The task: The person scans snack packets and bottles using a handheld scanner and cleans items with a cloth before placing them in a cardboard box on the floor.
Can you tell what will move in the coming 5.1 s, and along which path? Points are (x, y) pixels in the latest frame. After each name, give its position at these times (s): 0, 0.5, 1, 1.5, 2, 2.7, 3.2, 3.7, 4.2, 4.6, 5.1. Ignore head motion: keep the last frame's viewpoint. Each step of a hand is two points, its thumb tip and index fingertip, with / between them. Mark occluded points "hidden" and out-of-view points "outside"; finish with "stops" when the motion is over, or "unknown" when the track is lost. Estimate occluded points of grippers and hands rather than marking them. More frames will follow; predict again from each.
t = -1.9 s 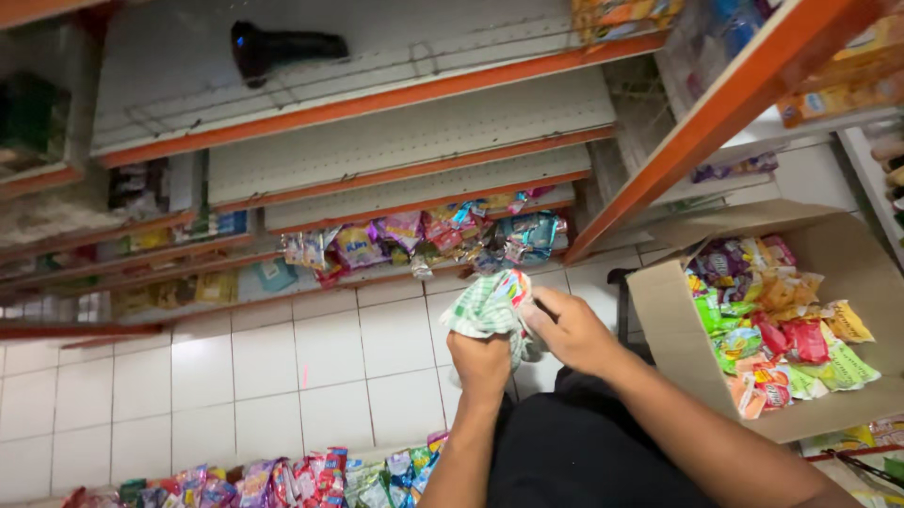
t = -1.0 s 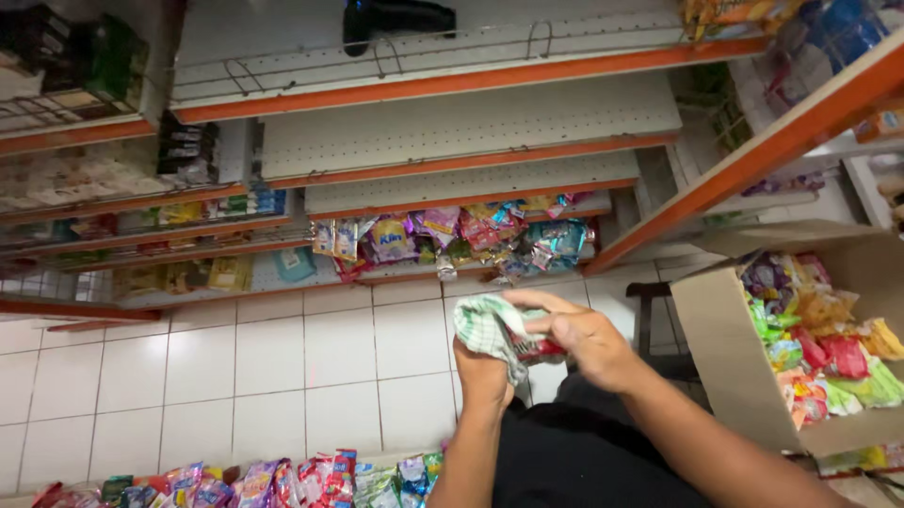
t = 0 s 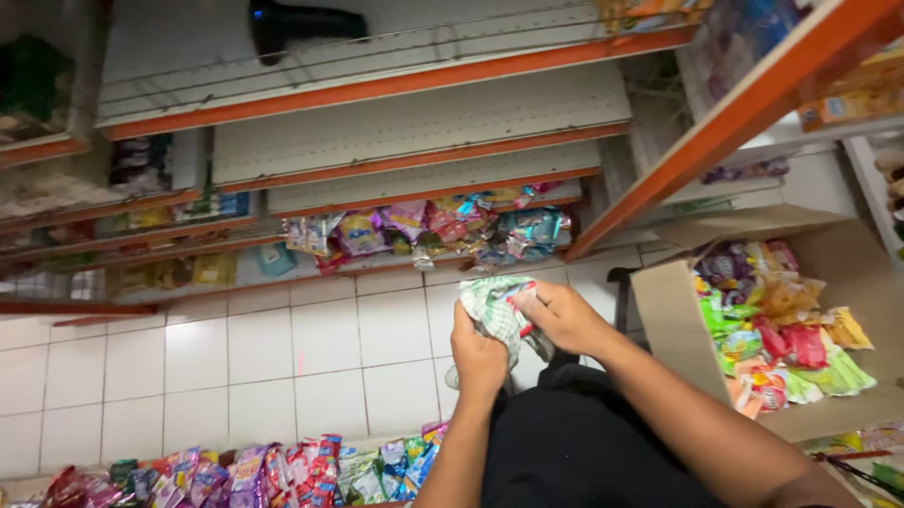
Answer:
green and white checked cloth: (493, 306) (597, 274) (676, 320) (640, 226) (501, 258) (382, 276) (363, 295) (376, 302) (405, 251) (544, 242) (654, 287)
red Jelita packet: (527, 310) (614, 302) (643, 287) (552, 248) (536, 324) (404, 294) (407, 330) (359, 294) (371, 268) (486, 266) hidden
left hand: (505, 311)/(491, 293) (579, 278)/(589, 277) (605, 283)/(607, 281) (548, 256)/(570, 238) (523, 289)/(543, 294) (401, 283)/(418, 274) (404, 320)/(421, 319) (357, 281)/(361, 267) (363, 258)/(365, 239) (476, 260)/(481, 247) (565, 270)/(578, 267)
right hand: (518, 301)/(516, 312) (626, 266)/(604, 281) (686, 254)/(660, 262) (615, 327)/(607, 322) (520, 286)/(514, 253) (420, 272)/(405, 254) (400, 284)/(402, 290) (404, 273)/(395, 259) (399, 284)/(390, 270) (533, 261)/(522, 260) (589, 296)/(597, 294)

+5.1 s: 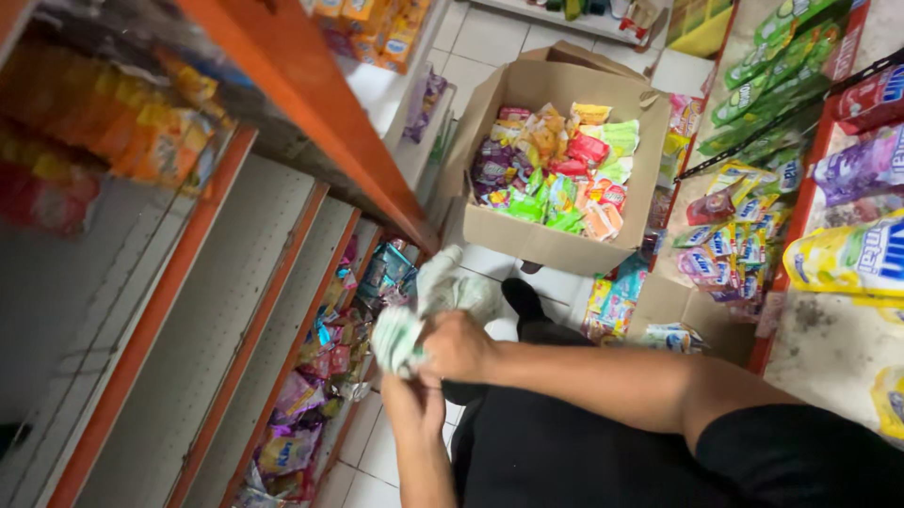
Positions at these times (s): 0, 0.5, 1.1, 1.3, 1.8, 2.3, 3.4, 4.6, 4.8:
green and white checked cloth: (424, 317) (436, 247) (460, 178) (515, 193) (498, 179) (470, 267) stops
red Jelita packet: hidden hidden (476, 238) (450, 278) (412, 283) (377, 454) outside (252, 489) (261, 453)
black handheld barcode scanner: (11, 437) (11, 437) (11, 437) (11, 437) (11, 437) (11, 437) outside (360, 362) (380, 344)
left hand: (391, 348)/(396, 329) (393, 294)/(409, 266) (481, 230)/(465, 217) (425, 267)/(443, 261) (385, 290)/(398, 272) (335, 455)/(393, 422) outside outside/(217, 496) (244, 469)/(228, 447)
right hand: (412, 364)/(415, 353) (425, 286)/(399, 262) (466, 187)/(453, 190) (526, 136)/(525, 148) (456, 226)/(437, 216) (359, 463)/(347, 451) outside (382, 404)/(363, 395) (399, 391)/(390, 379)

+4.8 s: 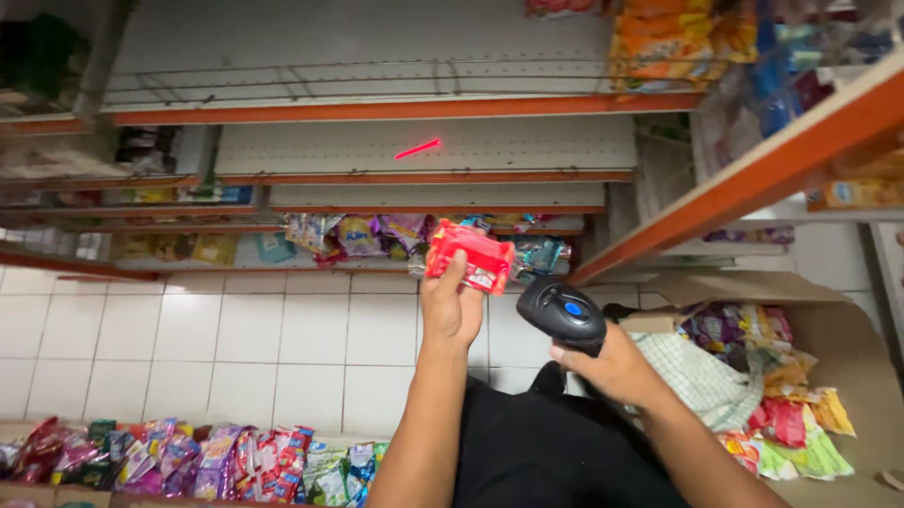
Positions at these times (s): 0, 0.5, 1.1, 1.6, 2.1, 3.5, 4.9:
red Jelita packet: (470, 257) (468, 246) (338, 284) (270, 306) (294, 265) (563, 8) outside
black handheld barcode scanner: (564, 315) (559, 320) (315, 2) (277, 22) (298, 17) stops
left hand: (462, 251)/(461, 226) (458, 246)/(458, 217) (286, 272)/(317, 270) (183, 309)/(244, 280) (201, 242)/(274, 253) (427, 269)/(430, 283) (569, 386)/(564, 391)
right hand: (555, 356)/(556, 341) (545, 352)/(543, 347) (321, 39)/outside (287, 44)/(290, 20) (236, 211)/(229, 179) (578, 3)/outside (687, 445)/(698, 458)

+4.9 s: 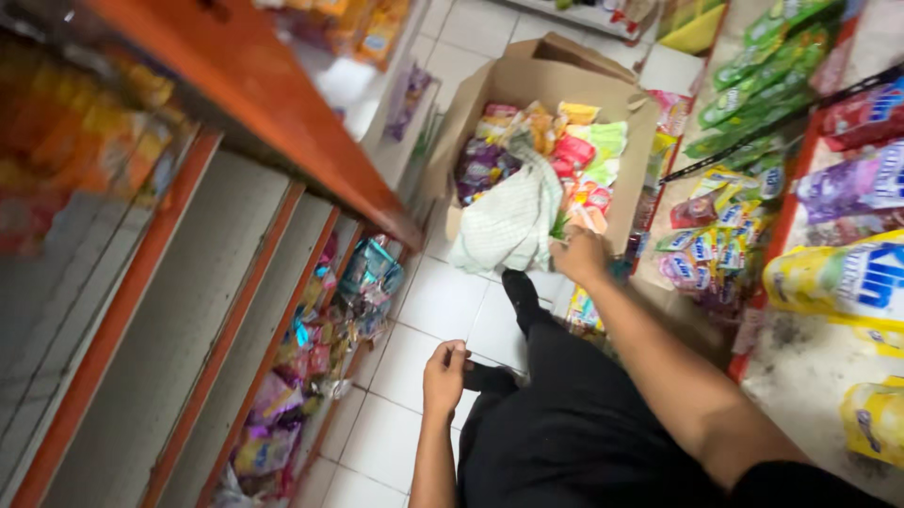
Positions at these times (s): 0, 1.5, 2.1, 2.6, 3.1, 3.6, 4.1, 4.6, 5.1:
green and white checked cloth: (508, 219) (428, 362) (446, 310) (430, 338) (370, 471) (389, 429) (383, 417) (363, 417) (354, 422)
red Jelita packet: (572, 154) hidden (475, 205) (349, 433) outside outside outside outside outside
left hand: (461, 341)/(466, 343) (376, 366)/(392, 358) (418, 311)/(430, 302) (338, 431)/(331, 392) outside outside outside outside outside
right hand: (550, 242)/(565, 234) (575, 172)/(579, 168) (504, 215)/(499, 208) (370, 313)/(356, 309) (356, 478)/(338, 480) outside (288, 452)/(294, 464) (275, 493)/(272, 498) (276, 492)/(294, 492)

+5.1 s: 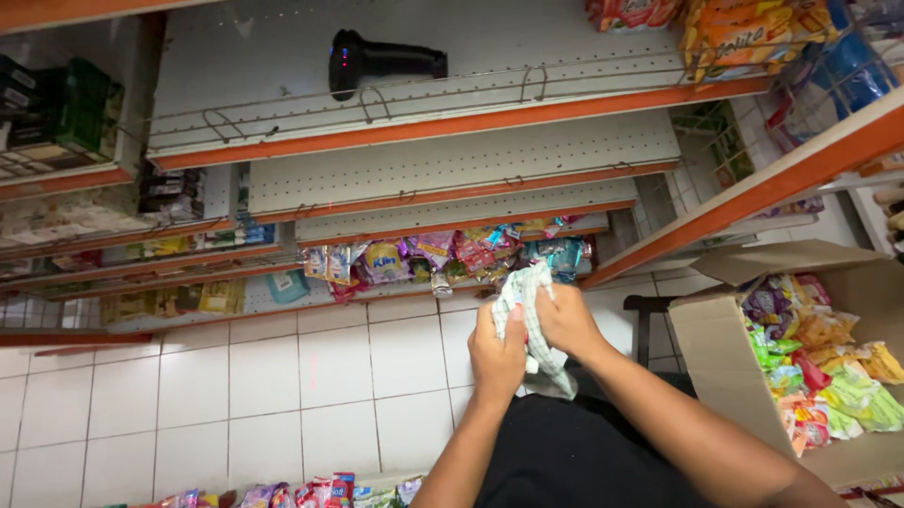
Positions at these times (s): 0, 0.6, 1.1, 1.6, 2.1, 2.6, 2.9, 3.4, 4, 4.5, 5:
green and white checked cloth: (531, 322) (529, 345) (529, 326) (509, 293) (539, 359) (609, 330) (688, 348) (708, 396) (710, 354) stops
red Jelita packet: (518, 319) (506, 323) (516, 298) (491, 308) (535, 328) (693, 333) (735, 308) (842, 277) (710, 264) (493, 286) (287, 330)
left hand: (513, 312)/(510, 312) (466, 303)/(493, 303) (435, 322)/(432, 318) (486, 317)/(510, 306) (555, 331)/(560, 316) (713, 353)/(710, 333) (738, 292)/(741, 284) (856, 283)/(833, 252) (705, 265)/(691, 250) (462, 284)/(474, 266) (251, 349)/(276, 325)
right hand: (536, 287)/(527, 301) (532, 304)/(512, 300) (557, 299)/(540, 291) (505, 329)/(489, 299) (561, 317)/(550, 297) (688, 306)/(679, 295) (847, 327)/(830, 318) (827, 336)/(807, 321) (749, 265)/(736, 261) (536, 272)/(521, 276) (374, 61)/(381, 27)

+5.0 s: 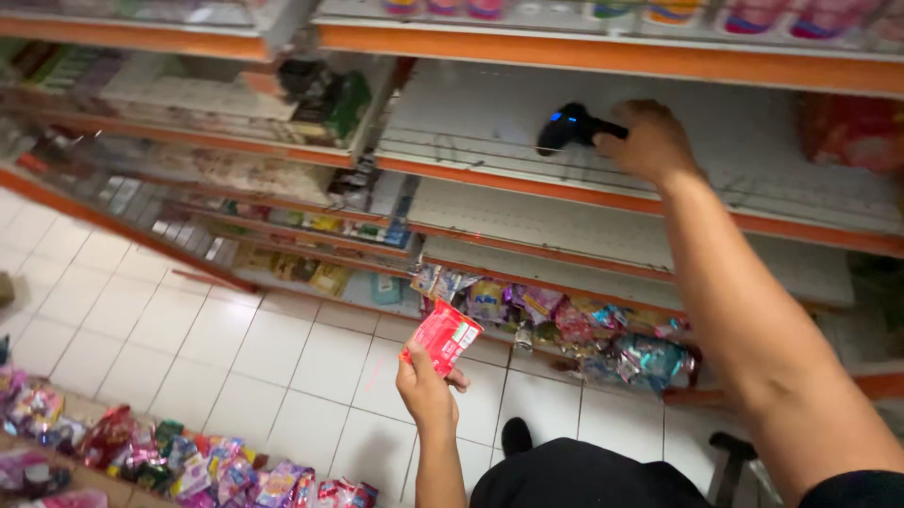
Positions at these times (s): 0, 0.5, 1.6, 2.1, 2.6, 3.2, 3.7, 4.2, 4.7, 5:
red Jelita packet: (442, 337) (439, 312) (650, 325) (606, 413) (605, 408) (642, 341) outside (896, 161) (889, 170) (889, 170)
black handheld barcode scanner: (576, 128) (597, 133) (811, 332) (775, 134) (745, 149) (764, 171) stops
left hand: (412, 342)/(431, 329) (425, 322)/(429, 301) (627, 326)/(631, 321) (581, 395)/(593, 399) (583, 378)/(590, 394) (612, 295)/(635, 314) (659, 303)/(687, 336) (591, 342)/(603, 355) (547, 369)/(556, 382) (631, 352)/(630, 367)
right hand: (598, 139)/(613, 114) (625, 162)/(635, 132) (840, 378)/(852, 328) (829, 150)/(849, 138) (765, 179)/(773, 156) (817, 202)/(827, 180) (886, 276)/(897, 255) outside outside (775, 487)/(768, 481)

